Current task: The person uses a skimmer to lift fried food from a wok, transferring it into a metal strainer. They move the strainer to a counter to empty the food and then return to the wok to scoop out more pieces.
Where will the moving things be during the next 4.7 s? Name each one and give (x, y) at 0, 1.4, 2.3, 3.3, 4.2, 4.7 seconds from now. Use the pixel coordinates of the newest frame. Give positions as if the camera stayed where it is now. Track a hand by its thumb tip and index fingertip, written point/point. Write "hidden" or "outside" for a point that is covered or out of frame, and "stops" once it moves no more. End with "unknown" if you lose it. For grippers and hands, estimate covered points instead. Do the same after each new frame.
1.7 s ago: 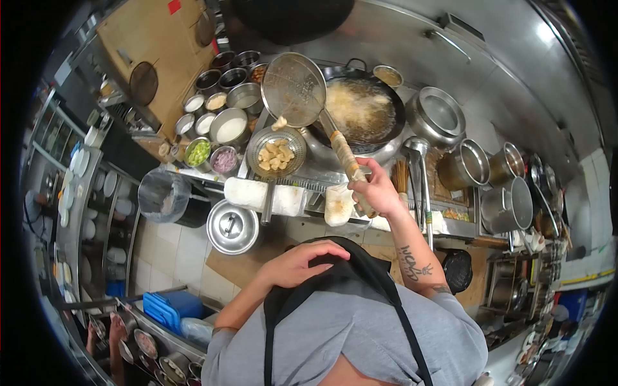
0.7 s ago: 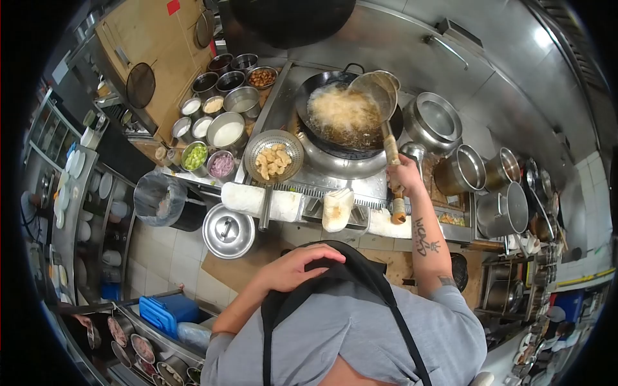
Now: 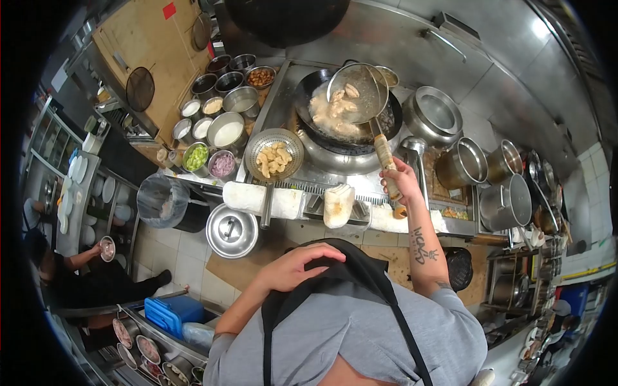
wire mesh skimmer with wooden handle: (363, 100) (354, 112) (381, 89) (376, 112) (326, 95) (345, 79)
batch of pale chicken pieces: (338, 106) (328, 116) (340, 115) stops
right hand: (385, 173)/(384, 157) (388, 189)/(386, 170) (398, 176)/(407, 154) (381, 195)/(390, 175) (372, 190)/(377, 162) (382, 168)/(390, 144)

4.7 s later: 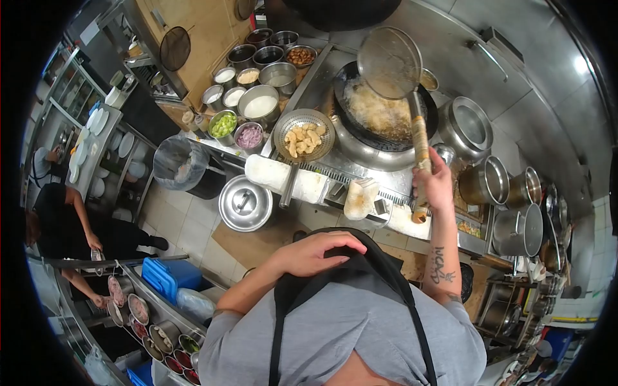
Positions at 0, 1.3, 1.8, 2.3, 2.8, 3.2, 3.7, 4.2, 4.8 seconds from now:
wire mesh skimmer with wooden handle: (395, 73) (398, 109) (403, 106) (436, 88) (401, 104) (403, 107) (402, 108) (410, 95) (466, 77)
batch of pale chicken pieces: (377, 110) (372, 109) (377, 114) (385, 110) (378, 105) (385, 115) (388, 115) (399, 114) (399, 114)
right hand: (417, 169)/(427, 148) (416, 205)/(420, 180) (411, 201)/(421, 181) (445, 160)/(453, 142) (437, 169)/(431, 156) (426, 198)/(432, 174) (421, 205)/(430, 181) (426, 208)/(437, 185) (456, 140)/(466, 123)

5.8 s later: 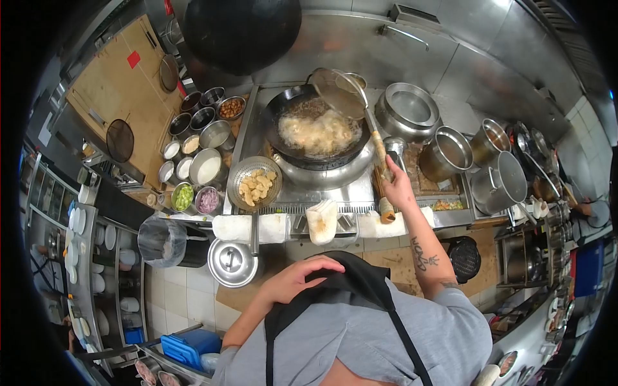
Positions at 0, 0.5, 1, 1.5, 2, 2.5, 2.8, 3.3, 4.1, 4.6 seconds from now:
wire mesh skimmer with wooden handle: (346, 98) (341, 120) (331, 130) (330, 125) (344, 102) (342, 101) (325, 115) (328, 118) (322, 122) (322, 122)
perforated metal strainer with steel handle: (255, 187) (255, 187) (255, 187) (255, 187) (255, 187) (255, 187) (255, 187) (255, 187) (252, 192) (293, 156)
batch of small golden fried chunks: (257, 186) (257, 186) (257, 186) (257, 186) (257, 186) (257, 186) (257, 186) (257, 186) (253, 191) (300, 157)
batch of pale chicken pieces: (318, 131) (318, 131) (301, 136) (301, 131) (313, 124) (316, 129) stops
left hand: (327, 283)/(343, 270) (318, 285)/(334, 271) (314, 289)/(329, 275) (319, 292)/(334, 278) (343, 292)/(360, 277) (339, 296)/(356, 281) (316, 302)/(331, 290) (249, 241)/(249, 233) (259, 238)/(257, 240) (285, 262)/(285, 250)
right hand: (386, 181)/(388, 157) (367, 179)/(366, 162) (369, 180)/(361, 168) (360, 175)/(356, 166) (373, 171)/(370, 155) (372, 171)/(374, 152) (370, 183)/(363, 158) (377, 201)/(393, 177) (398, 290)/(406, 282) (403, 321)/(409, 317)

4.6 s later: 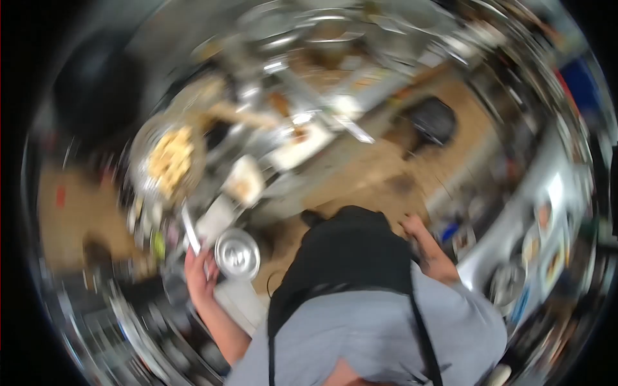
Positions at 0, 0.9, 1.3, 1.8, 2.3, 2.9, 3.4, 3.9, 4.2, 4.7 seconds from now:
wire mesh skimmer with wooden handle: (208, 104) (208, 104) (208, 104) (208, 104) (208, 104) (204, 66) (202, 102) (198, 109) (196, 99) (183, 81)
perforated metal strainer with steel handle: (169, 162) (543, 264) (544, 265) (467, 126) (172, 188) (190, 201) (180, 193) (176, 192) (182, 201) (190, 199)
batch of small golden fried chunks: (170, 160) (536, 253) (505, 291) (505, 291) hidden hidden hidden hidden hidden hidden
batch of pale chicken pieces: (198, 112) (198, 112) (198, 112) (198, 112) (198, 112) (198, 112) (180, 127) (174, 138) (176, 131) (169, 136)
left hand: (207, 249)/(204, 238) (505, 268)/(508, 260) (507, 264)/(513, 256) (405, 222)/(411, 200) (219, 264)/(213, 249) (213, 244)/(212, 240) (206, 241)/(205, 238) (203, 241)/(201, 238) (208, 244)/(206, 243) (210, 244)/(206, 241)
right hand: (398, 221)/(404, 212) (427, 224)/(431, 214) (434, 234)/(440, 226) (409, 221)/(412, 211) (291, 136)/(288, 117) (243, 116)/(238, 97) (226, 132)/(226, 127) (235, 153)/(229, 138) (238, 144)/(232, 123) (227, 126)/(211, 107)

